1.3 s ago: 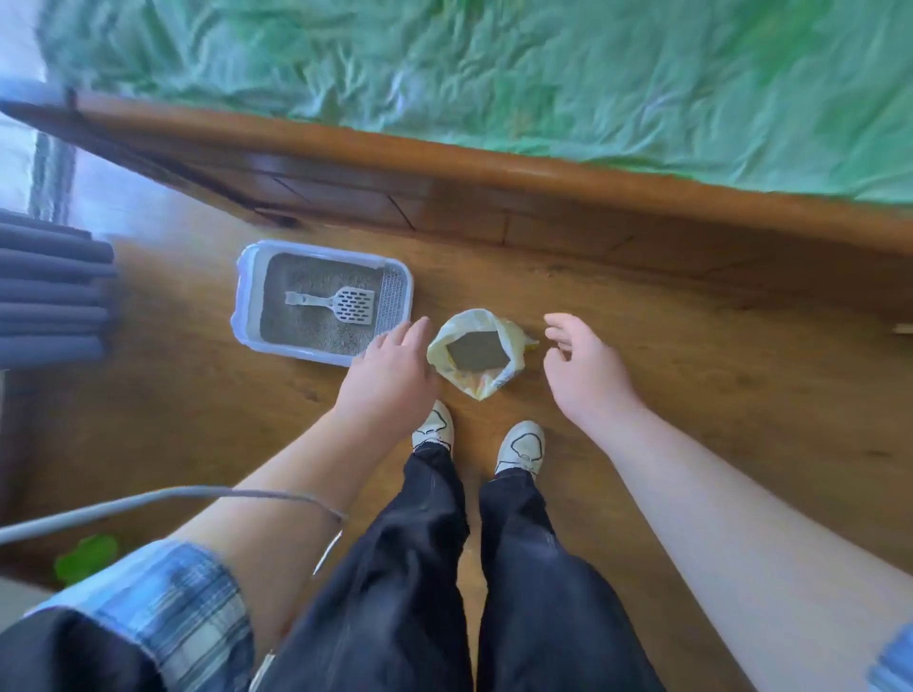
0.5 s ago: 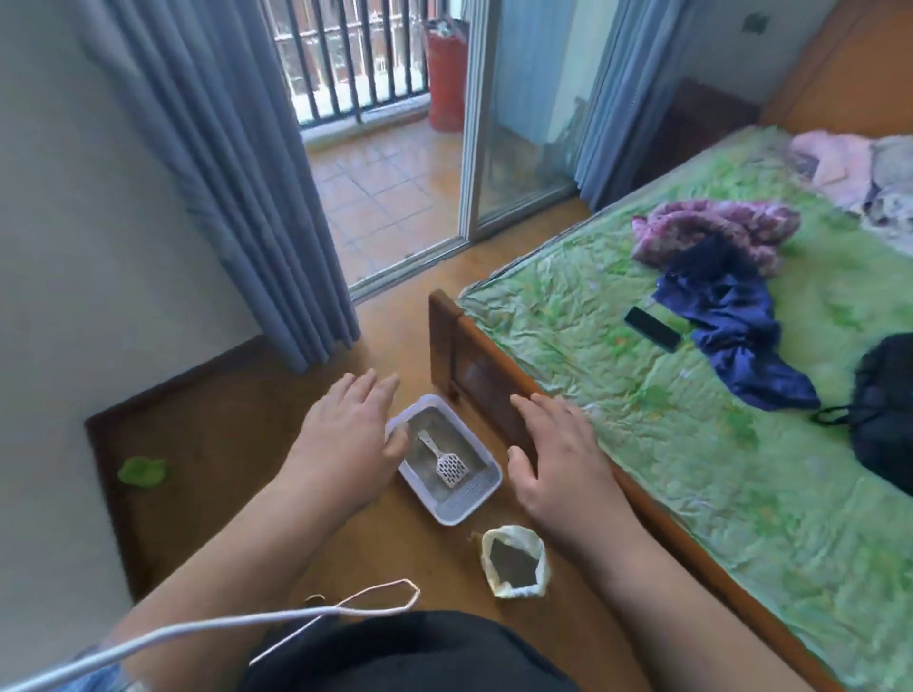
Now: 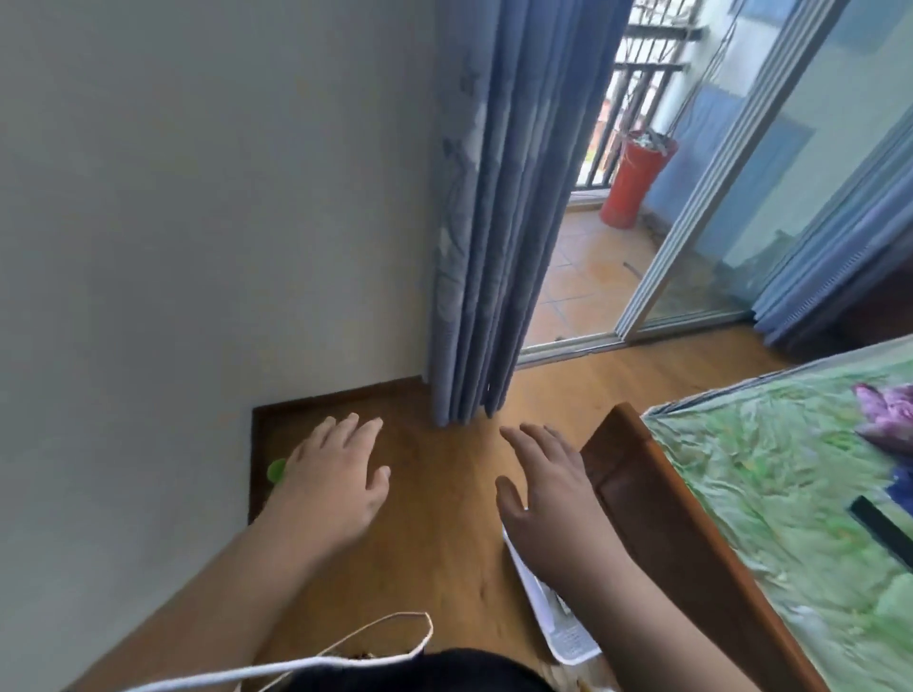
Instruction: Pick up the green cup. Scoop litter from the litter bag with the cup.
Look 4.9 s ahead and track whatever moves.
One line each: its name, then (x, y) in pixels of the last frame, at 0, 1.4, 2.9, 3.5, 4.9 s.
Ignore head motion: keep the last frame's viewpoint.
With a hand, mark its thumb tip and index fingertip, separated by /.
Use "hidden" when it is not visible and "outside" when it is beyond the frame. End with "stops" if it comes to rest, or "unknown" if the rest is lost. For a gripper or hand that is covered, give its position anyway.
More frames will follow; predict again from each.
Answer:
green plastic cup: (277, 471) (277, 471) (352, 155) (520, 342) outside
left hand: (389, 455)/(377, 406) (272, 448)/(262, 440) (327, 180)/(331, 157) (482, 319)/(505, 321) outside
right hand: (502, 472)/(503, 412) (294, 437)/(293, 428) (369, 164)/(371, 178) (528, 381)/(501, 391) outside

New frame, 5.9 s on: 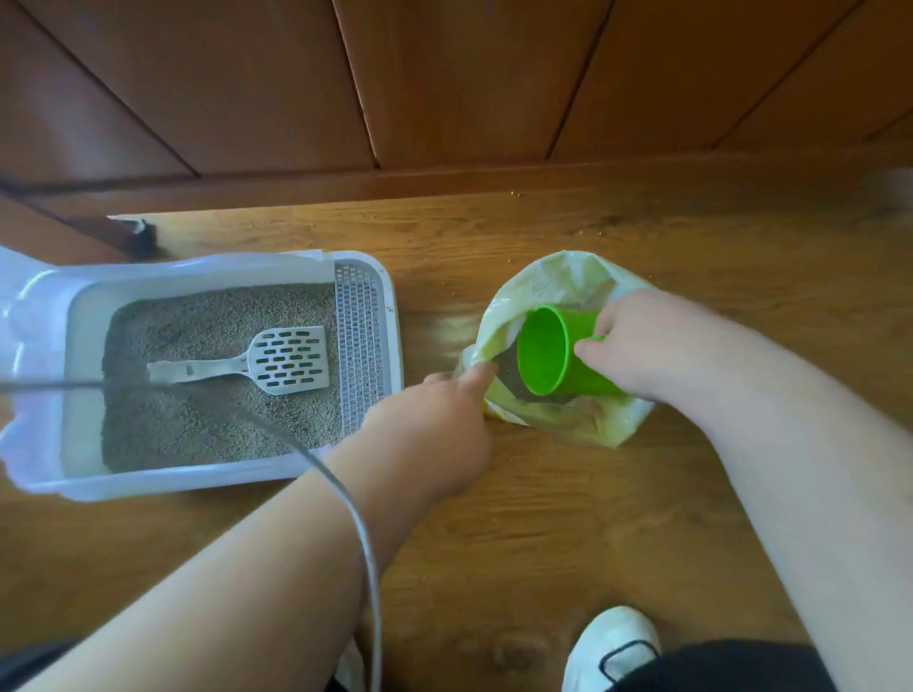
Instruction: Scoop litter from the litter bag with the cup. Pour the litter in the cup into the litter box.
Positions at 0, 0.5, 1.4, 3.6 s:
green plastic cup: (564, 352) (548, 362) hidden (265, 401)
yellow-white litter bag: (564, 352) (582, 335) (575, 350) (517, 367)
lavender litter box: (207, 374) (207, 374) (207, 374) (228, 376)
left hand: (476, 414)/(497, 358) (485, 410)/(496, 397) (485, 420)/(498, 375) (112, 305)/(122, 312)
right hand: (580, 338)/(602, 353) (577, 367)/(581, 367) (514, 386)/(513, 392) (255, 387)/(288, 383)

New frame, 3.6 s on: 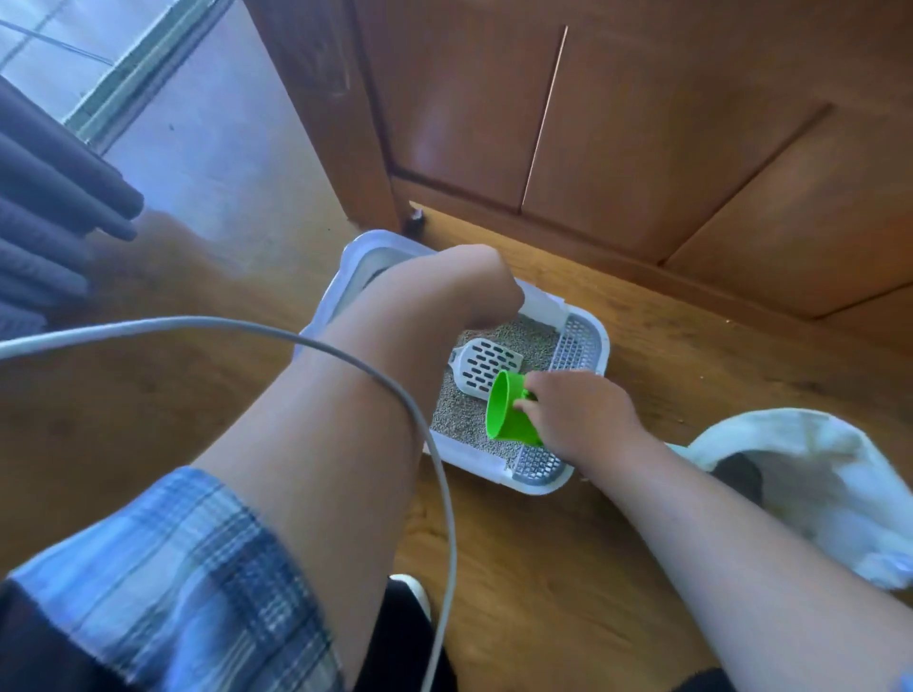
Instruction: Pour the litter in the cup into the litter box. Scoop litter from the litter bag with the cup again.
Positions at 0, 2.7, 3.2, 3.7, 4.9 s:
green plastic cup: (514, 408) hidden (773, 516) (726, 475) (805, 503)
yellow-white litter bag: (792, 492) (792, 492) (818, 525) (808, 512) (711, 495)
left hand: (489, 298)/(476, 301) (648, 361)/(626, 359) (737, 500)/(684, 497) (698, 458)/(680, 462) (675, 430)/(658, 426)

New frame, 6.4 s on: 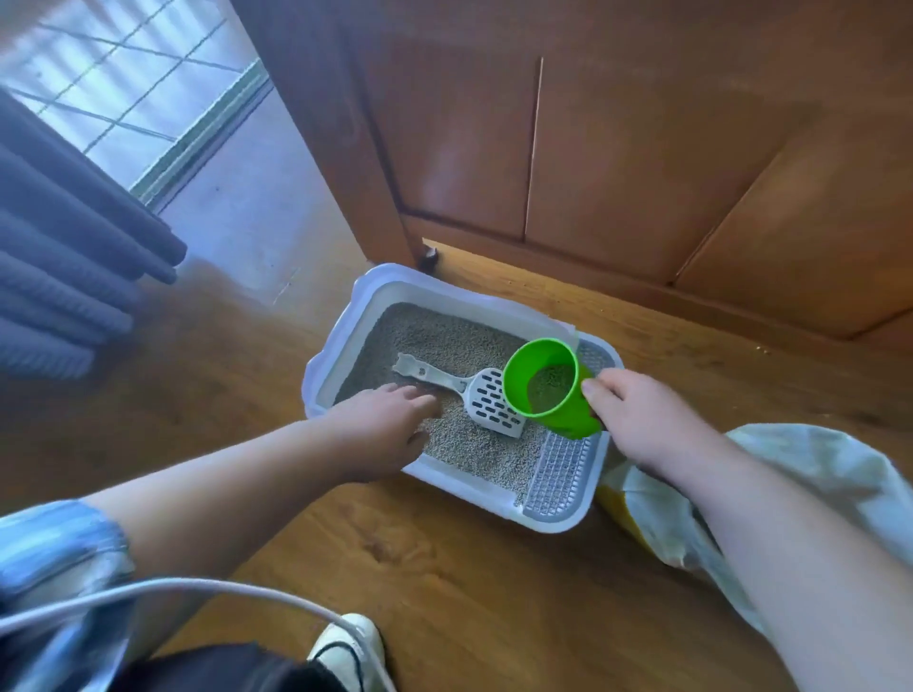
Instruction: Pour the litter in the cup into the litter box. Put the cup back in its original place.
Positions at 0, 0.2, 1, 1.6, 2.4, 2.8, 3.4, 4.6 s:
green plastic cup: (551, 387) (540, 382) (465, 335) (540, 360) (484, 415) (495, 387) (614, 414) hidden
lavender litter box: (459, 395) (459, 395) (443, 398) (442, 399) (441, 396) (441, 394) (441, 370) (441, 370)
left hand: (429, 430)/(441, 410) (447, 438)/(441, 431) (456, 443)/(427, 447) (456, 446)/(424, 449) (451, 455)/(429, 446) (450, 462)/(428, 453) (537, 440)/(537, 439) unknown
right hand: (583, 379)/(601, 416) (568, 361)/(581, 400) (450, 307)/(473, 312) (522, 329)/(542, 332) (465, 372)/(491, 380) (507, 362)/(531, 389) (677, 410)/(695, 456) unknown

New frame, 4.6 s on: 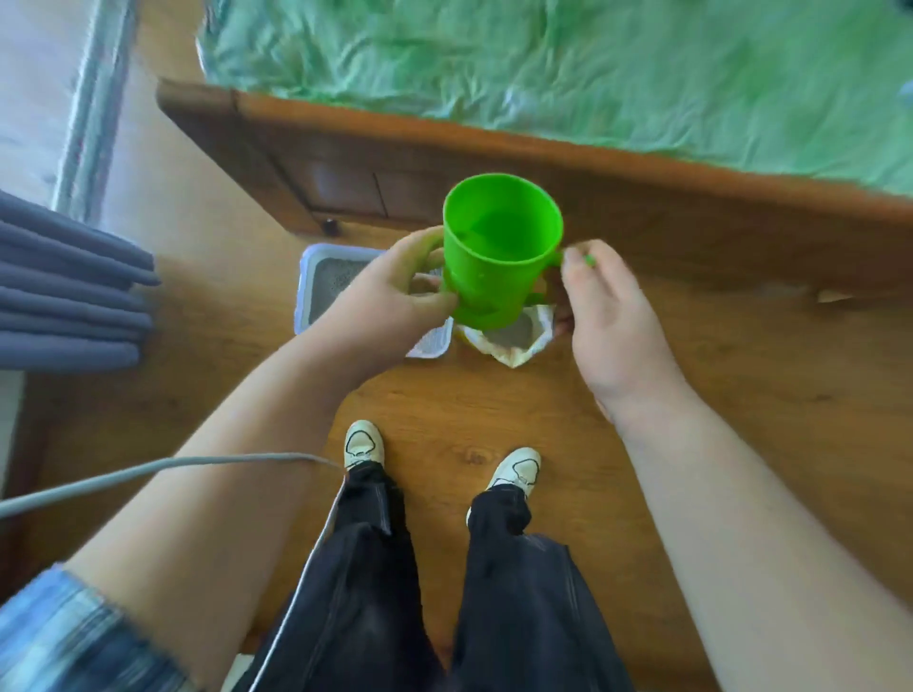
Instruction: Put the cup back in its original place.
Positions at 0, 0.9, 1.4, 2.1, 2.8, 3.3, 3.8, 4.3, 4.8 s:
green plastic cup: (499, 251) hidden hidden hidden hidden outside outside (77, 589) (81, 585)

